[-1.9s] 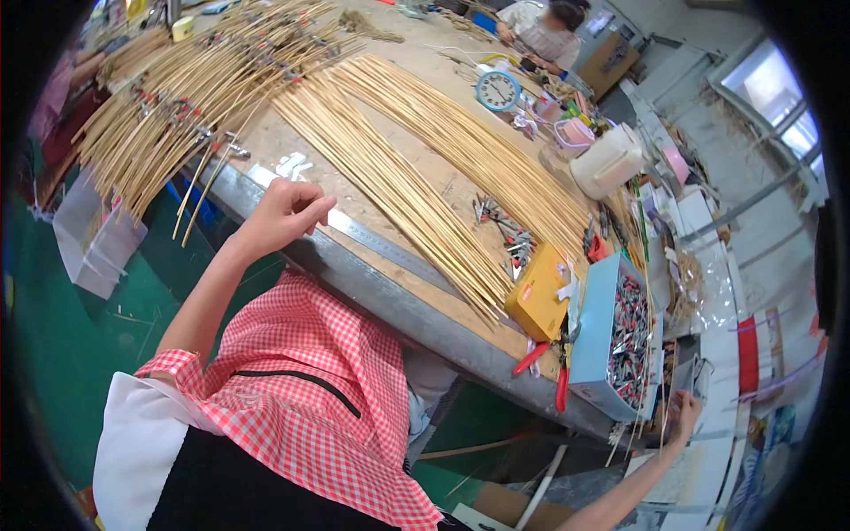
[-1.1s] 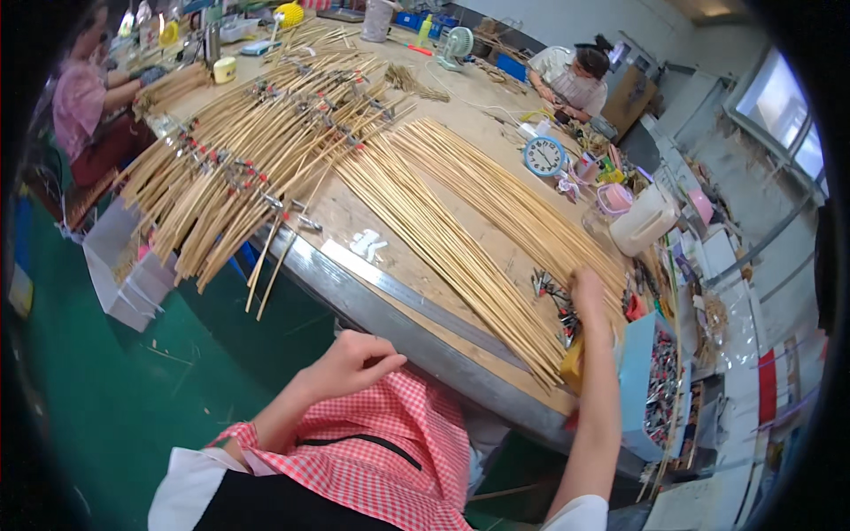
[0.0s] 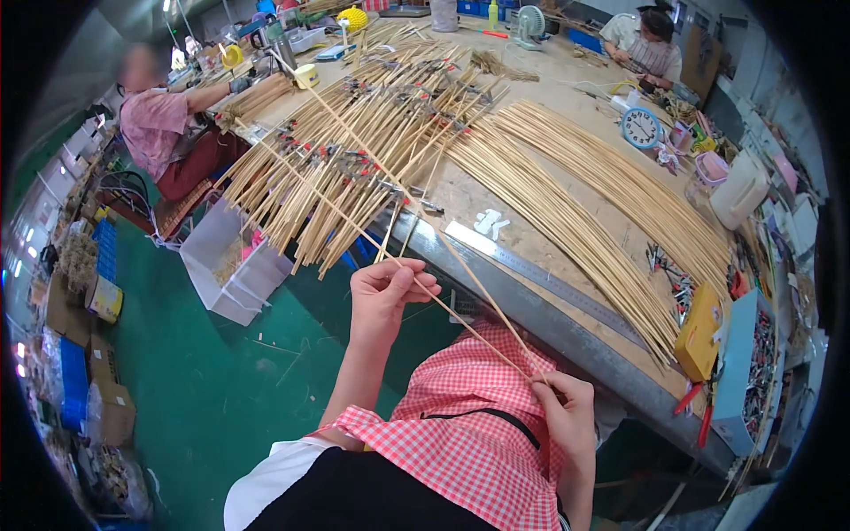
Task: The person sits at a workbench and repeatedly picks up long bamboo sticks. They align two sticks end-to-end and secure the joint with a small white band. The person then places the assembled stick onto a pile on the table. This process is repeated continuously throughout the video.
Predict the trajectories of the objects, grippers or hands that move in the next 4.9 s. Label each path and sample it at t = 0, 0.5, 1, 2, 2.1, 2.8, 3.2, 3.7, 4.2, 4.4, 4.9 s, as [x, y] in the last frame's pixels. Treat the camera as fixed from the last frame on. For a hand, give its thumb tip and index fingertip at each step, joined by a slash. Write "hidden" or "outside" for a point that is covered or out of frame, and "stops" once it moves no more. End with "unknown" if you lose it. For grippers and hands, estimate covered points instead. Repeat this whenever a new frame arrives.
bunch of long bamboo sticks: [414, 259] [420, 259] [421, 266] [433, 288] [437, 289] [436, 296] [438, 288] [440, 270] [439, 277] [439, 278] [436, 269]
left hand: [407, 268]/[423, 264] [414, 270]/[429, 267] [418, 276]/[433, 275] [429, 279]/[442, 274] [430, 279]/[442, 275] [419, 276]/[433, 274] [429, 274]/[444, 272] [439, 273]/[454, 266] [434, 271]/[448, 263] [432, 272]/[446, 265] [424, 266]/[440, 262]
right hand: [541, 386]/[534, 380] [560, 377]/[559, 361] [552, 378]/[550, 366] [543, 391]/[540, 376] [543, 392]/[539, 376] [620, 301]/[623, 301] [682, 385]/[686, 387] [589, 385]/[593, 383] [583, 390]/[584, 387] [583, 388]/[584, 381] [596, 386]/[599, 376]

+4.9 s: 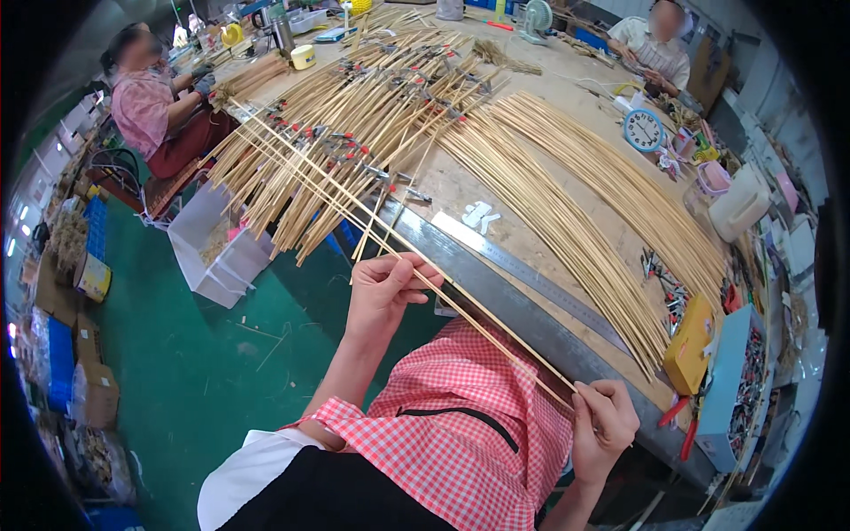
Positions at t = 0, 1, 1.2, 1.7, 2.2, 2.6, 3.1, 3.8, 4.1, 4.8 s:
bunch of long bamboo sticks: [414, 263] [407, 271] [415, 264] [691, 224] [681, 243] [693, 229] [633, 187] [620, 205] [625, 219] [661, 269]
metal spring clip: hidden hidden hidden hidden hidden hidden hidden [586, 344] [563, 363] [556, 362]
left hand: [402, 259]/[421, 255] [404, 265]/[420, 262] [410, 255]/[425, 250] [612, 304]/[623, 284] [590, 322]/[603, 310] [574, 297]/[587, 287] [515, 285]/[524, 288] [508, 315]/[522, 322] [509, 326]/[523, 332] [518, 353]/[527, 355]
right hand: [579, 396]/[583, 386] [525, 393]/[532, 388] [522, 395]/[529, 390] [657, 270]/[660, 260] [621, 304]/[624, 298] [628, 270]/[625, 269] [644, 273]/[646, 269] [590, 348]/[593, 350] [570, 364]/[570, 363] [555, 371]/[558, 349]

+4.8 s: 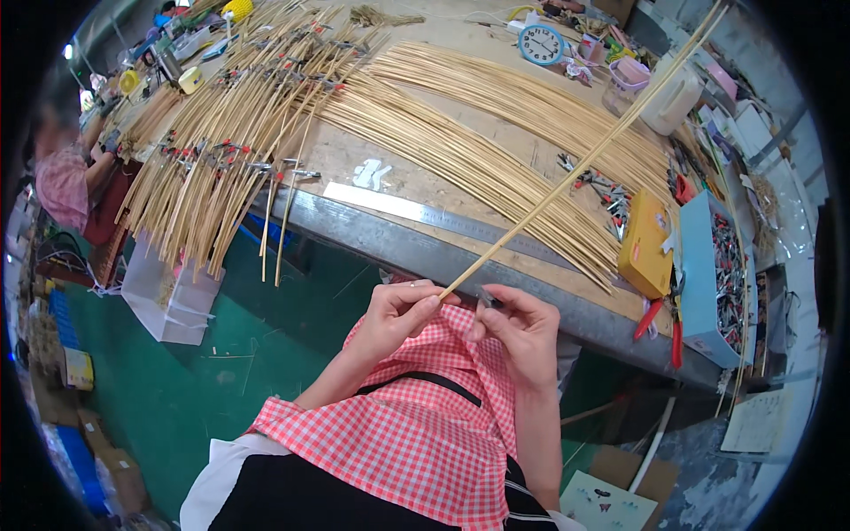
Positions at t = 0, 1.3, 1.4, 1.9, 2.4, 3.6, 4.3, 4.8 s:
bunch of long bamboo sticks: [578, 170] [603, 192] [602, 188] [593, 210] [502, 293] [514, 233] [494, 250] [485, 255]
metal spring clip: [486, 299] [440, 326] [430, 329] hidden hidden hidden hidden hidden
red-tipped metal spring clip: hidden hidden hidden hidden hidden hidden [574, 233] [445, 295]
left hand: [440, 300]/[454, 299] [407, 321]/[422, 329] [399, 324]/[414, 331] [438, 297]/[443, 276] [409, 324]/[411, 313] [393, 304]/[400, 306] [405, 303]/[409, 298] [409, 301]/[413, 292]
right hand: [488, 309]/[484, 285] [513, 268]/[506, 245] [499, 267]/[491, 258] [408, 307]/[402, 299] [488, 299]/[484, 289] [613, 208]/[609, 208] [582, 224]/[576, 221] [451, 305]/[446, 290]

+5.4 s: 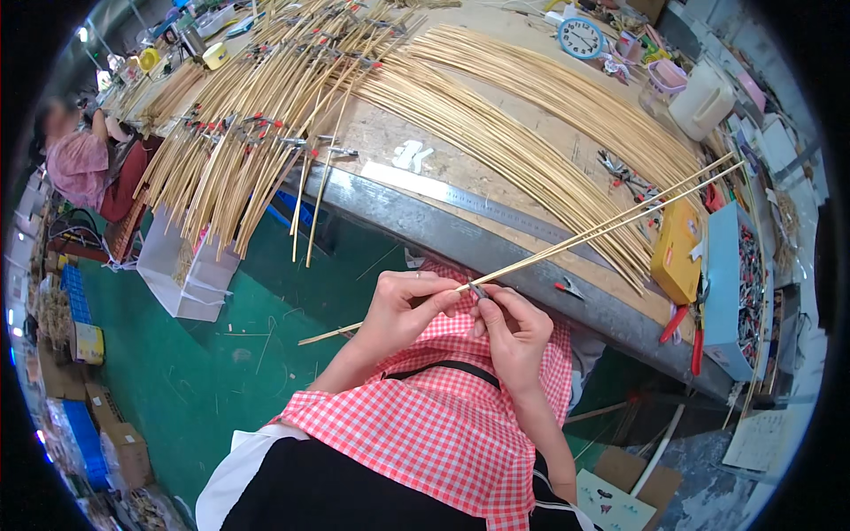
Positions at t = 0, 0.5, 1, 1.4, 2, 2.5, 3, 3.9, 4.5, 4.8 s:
bunch of long bamboo sticks: [525, 263] [515, 296] [541, 301] [540, 307] [508, 320] [470, 309] [450, 296] [462, 296] [464, 302] [505, 319]
red-tipped metal spring clip: [478, 293] [492, 321] [447, 331] hidden hidden hidden hidden hidden hidden [421, 355]
red-tipped metal spring clip: [568, 288] [568, 288] [568, 288] [568, 288] [568, 288] hidden hidden [476, 308] [480, 311] [560, 319]
left hand: [457, 295]/[461, 288] [444, 321]/[450, 310] [467, 313]/[483, 282] [482, 317]/[497, 303] [460, 326]/[467, 311] [451, 316]/[452, 318] [449, 302]/[450, 297] [454, 299]/[459, 292] [463, 310]/[467, 302] [458, 316]/[471, 288]
right hand: [483, 303]/[479, 289] [536, 288]/[530, 283] [483, 306]/[479, 301] [461, 323]/[458, 314] [521, 319]/[524, 312] [560, 293]/[558, 276] [577, 292]/[570, 275] [480, 314]/[476, 296] [489, 308]/[492, 289] [582, 293]/[572, 293]

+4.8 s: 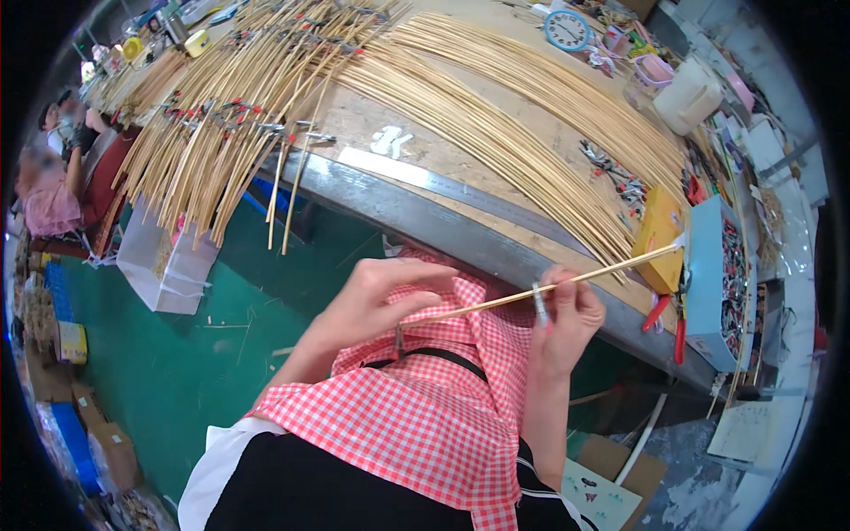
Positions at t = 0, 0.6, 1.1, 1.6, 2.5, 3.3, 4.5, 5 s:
bunch of long bamboo sticks: [485, 305] [493, 286] [443, 256] hidden hidden hidden hidden hidden
bunch of long bamboo sticks: hidden hidden hidden hidden hidden hidden [477, 70] [368, 142]
metal spring clip: hidden [348, 288] [340, 270] hidden hidden hidden hidden hidden
red-tipped metal spring clip: [400, 342] [572, 310] [601, 285] hidden hidden hidden hidden hidden
red-tipped metal spring clip: [541, 305] [681, 322] hidden hidden hidden hidden hidden hidden
left hand: [437, 302]/[450, 274] [344, 269]/[351, 248] [316, 258]/[315, 253] [146, 127]/[144, 111] [428, 236]/[427, 190] unknown
right hand: [562, 280]/[553, 280] [695, 309]/[687, 305] [706, 314]/[696, 291] [681, 299]/[679, 282] [630, 173]/[629, 169] [631, 163]/[627, 158] [586, 272]/[582, 273] [508, 301]/[507, 298]

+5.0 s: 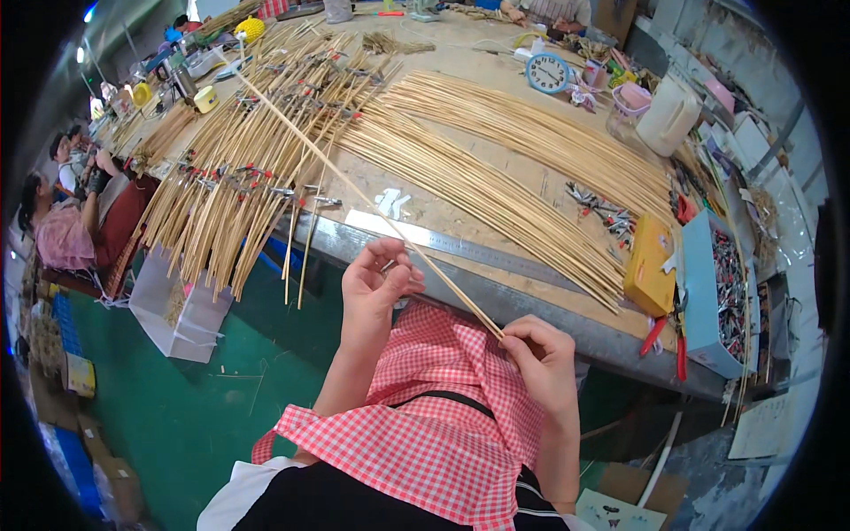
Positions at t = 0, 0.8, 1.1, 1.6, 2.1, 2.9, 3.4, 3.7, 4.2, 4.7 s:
bunch of long bamboo sticks: [372, 206] [393, 257] [386, 256] [392, 272] [375, 275] [393, 276] [390, 267] [377, 262] [364, 251] [577, 203]
left hand: [405, 266]/[402, 245] [402, 267]/[409, 262] [401, 268]/[406, 261] [394, 269]/[399, 260] [389, 276]/[390, 268] [406, 278]/[408, 270] [401, 269]/[404, 260] [403, 277]/[408, 268] [423, 288]/[426, 278] [518, 292]/[529, 266]
right hand: [506, 342]/[505, 338] [537, 330]/[538, 326] [530, 338]/[532, 332] [522, 348]/[526, 341] [561, 272]/[563, 270] [646, 335]/[649, 319] [550, 364]/[543, 343] [533, 368]/[532, 353] [518, 371]/[519, 359] [548, 272]/[550, 262]

